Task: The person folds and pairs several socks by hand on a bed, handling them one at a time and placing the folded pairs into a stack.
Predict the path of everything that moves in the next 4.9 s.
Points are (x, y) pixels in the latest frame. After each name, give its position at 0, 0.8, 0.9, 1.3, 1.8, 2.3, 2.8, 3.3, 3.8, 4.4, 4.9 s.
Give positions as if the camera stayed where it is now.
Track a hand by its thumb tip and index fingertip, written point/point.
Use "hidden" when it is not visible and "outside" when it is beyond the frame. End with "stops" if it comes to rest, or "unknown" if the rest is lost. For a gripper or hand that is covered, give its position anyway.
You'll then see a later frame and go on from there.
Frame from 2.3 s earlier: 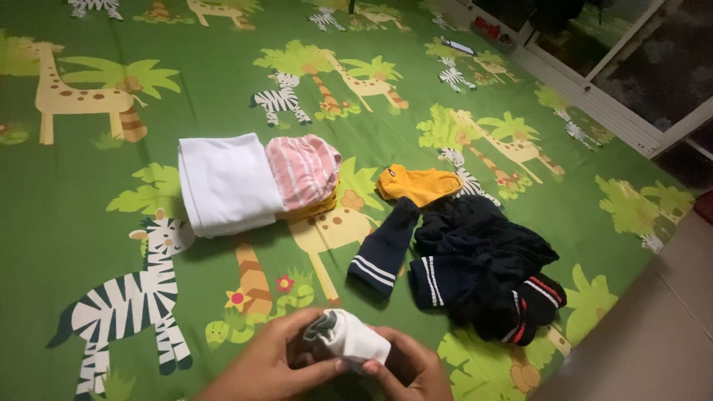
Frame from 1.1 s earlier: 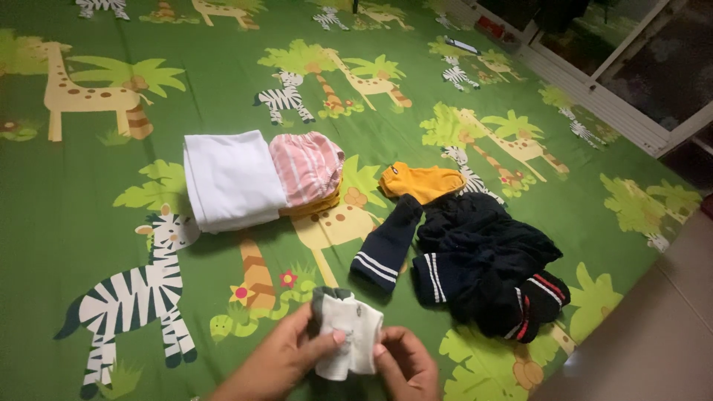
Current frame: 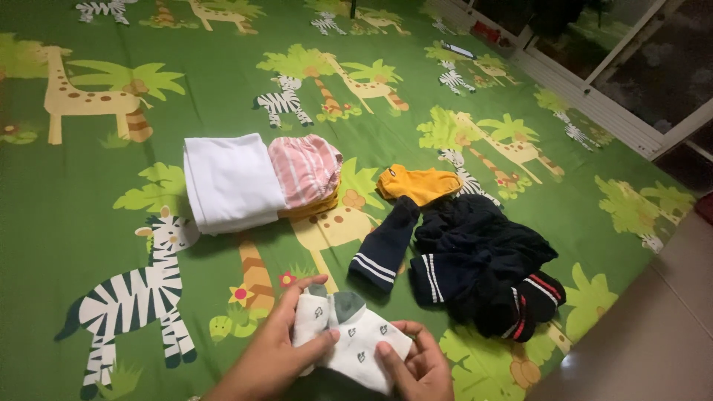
white patterned sock with grey heel and toe: (359, 343) (360, 332) (365, 327) (320, 332) (315, 335) (300, 314) (282, 306) (285, 305) (287, 302) (290, 304) (291, 309)
white patterned sock with grey heel and toe: (312, 317) (317, 340) (318, 339) (384, 320) (380, 339) (408, 340) (398, 338) (379, 346) (387, 337) (385, 352) (375, 349)
left hand: (335, 335)/(329, 279) (307, 322)/(332, 287) (313, 325)/(331, 288) (281, 311)/(306, 285) (288, 318)/(286, 284) (263, 281)/(244, 236) (355, 360)/(335, 345) (344, 338)/(342, 333) (347, 353)/(347, 334) stops
right hand: (387, 346)/(392, 329) (327, 348)/(335, 317) (327, 347)/(335, 317) (378, 333)/(382, 302) (377, 354)/(388, 325) (407, 355)/(404, 329) (405, 344)/(396, 325) (381, 353)/(377, 333) (381, 333)/(377, 320) (363, 346)/(376, 323) (363, 358)/(366, 329)

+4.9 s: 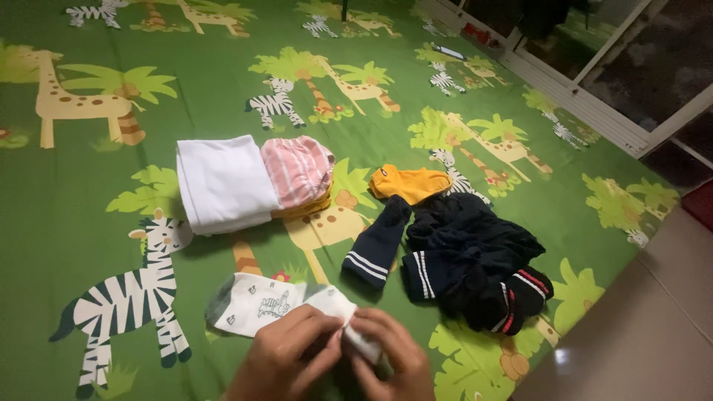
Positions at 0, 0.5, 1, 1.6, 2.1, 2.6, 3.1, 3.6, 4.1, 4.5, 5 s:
white patterned sock with grey heel and toe: (281, 305) (290, 300) (288, 307) (289, 320) (338, 360) (348, 373) (348, 381) (341, 363) (336, 339) (330, 338) (313, 352)
left hand: (337, 343)/(335, 326) (341, 348)/(341, 331) (342, 355)/(344, 339) (354, 366)/(351, 358) (326, 342)/(326, 339) (348, 352)/(358, 378) (346, 360)/(354, 380) (354, 381)/(349, 355) (338, 365)/(334, 331) (322, 350)/(318, 282) (307, 317)/(307, 285)
right hand: (353, 352)/(355, 324) (364, 338)/(359, 317) (359, 344)/(365, 315) (357, 350)/(361, 335) (387, 352)/(381, 329) (380, 360)/(371, 343) (365, 382)/(353, 359) (368, 366)/(358, 340) (408, 316)/(395, 299) (386, 330)/(396, 289) (336, 376)/(335, 351)

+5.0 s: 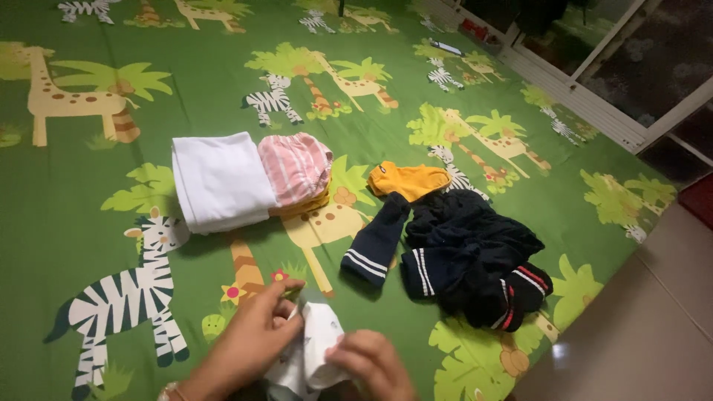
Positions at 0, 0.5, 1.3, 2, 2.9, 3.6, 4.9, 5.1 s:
white patterned sock with grey heel and toe: (312, 351) (322, 336) (304, 282) (346, 167) stops
navy sock with white stripes: (375, 239) (375, 239) (375, 239) (375, 239) (335, 278) (311, 327) (312, 325) (313, 332)
left hand: (306, 316)/(305, 284) (325, 330)/(327, 328) (295, 278)/(296, 253) (276, 268)/(293, 261) (286, 278)/(302, 282) (284, 292)/(288, 261) (321, 362)/(330, 306) (317, 364)/(322, 323)
right hand: (335, 374)/(335, 350) (333, 362)/(359, 320) (306, 313)/(313, 281) (354, 176)/(362, 180) (330, 327)/(323, 310) (317, 375)/(317, 350) (337, 344)/(350, 314) (343, 352)/(352, 331)

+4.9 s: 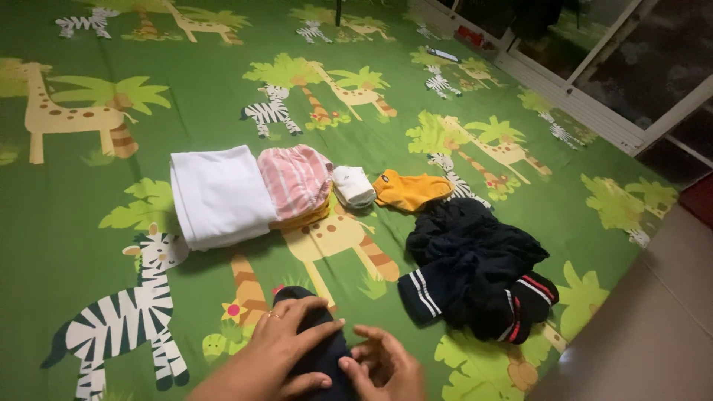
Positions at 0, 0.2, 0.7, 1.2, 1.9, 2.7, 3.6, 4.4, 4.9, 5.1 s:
navy sock with white stripes: (317, 343) (318, 350) (316, 370) (319, 344) (325, 348) (315, 338) (312, 319) (327, 330) (335, 329) (335, 332)
left hand: (328, 384)/(336, 324) (324, 387)/(328, 343) (298, 350)/(308, 346) (289, 315)/(278, 264) (318, 378)/(310, 365) (311, 358)/(311, 327) (308, 331)/(295, 324) (311, 341)/(304, 329) (327, 345)/(317, 328) (327, 338)/(315, 326)
right hand: (343, 363)/(357, 330) (350, 370)/(358, 348) (347, 377)/(352, 362) (359, 367)/(358, 349) outside/(342, 393) (337, 337)/(346, 299) (338, 367)/(323, 344) (331, 373)/(339, 336) (345, 336)/(348, 314) (330, 358)/(345, 325)

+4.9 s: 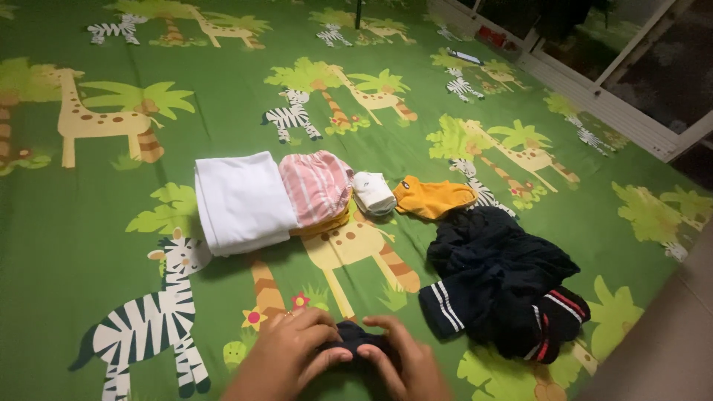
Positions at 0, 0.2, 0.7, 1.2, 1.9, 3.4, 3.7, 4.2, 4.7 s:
navy sock with white stripes: (354, 343) (355, 347) (360, 357) (374, 375) (385, 363) (410, 332) (418, 332) (393, 359) (379, 370)
navy sock with white stripes: (453, 303) (453, 303) (453, 303) (453, 303) (392, 312) (308, 339) (299, 340) (291, 340) (277, 337)
left hand: (346, 360)/(336, 340) (347, 352)/(334, 339) (343, 352)/(336, 338) (359, 380)/(354, 359) (347, 375)/(354, 327) (339, 363)/(333, 319) (334, 375)/(335, 330) outside/(350, 350) (350, 371)/(338, 361)
right hand: (363, 350)/(367, 327) (349, 373)/(365, 339) (348, 371)/(357, 336) (367, 385)/(361, 345) (385, 378)/(384, 340) (421, 343)/(415, 322) (421, 346)/(419, 325) (408, 374)/(399, 350) (392, 389)/(381, 356)

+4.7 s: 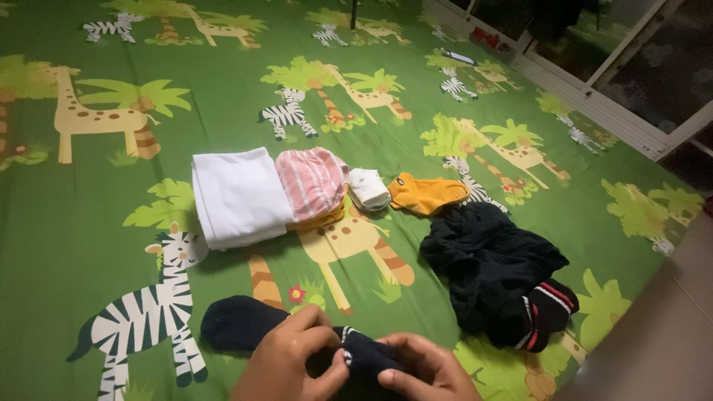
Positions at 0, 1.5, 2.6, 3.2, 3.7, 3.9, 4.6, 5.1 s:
navy sock with white stripes: (273, 327) (301, 325) (366, 312) (327, 328) (378, 309) (361, 321) (323, 312) (350, 324)
left hand: (344, 358)/(333, 349) (348, 387)/(365, 359) (370, 384)/(370, 372) outside/(370, 400) (351, 353)/(349, 376) (340, 347)/(354, 337) (340, 343)/(306, 271) (299, 296)/(303, 280)
right hand: (386, 377)/(375, 345) (370, 366)/(374, 341) (404, 354)/(404, 338) (372, 367)/(385, 353) (398, 371)/(426, 360) (395, 372)/(403, 367) (357, 363)/(364, 330) (411, 358)/(408, 341)

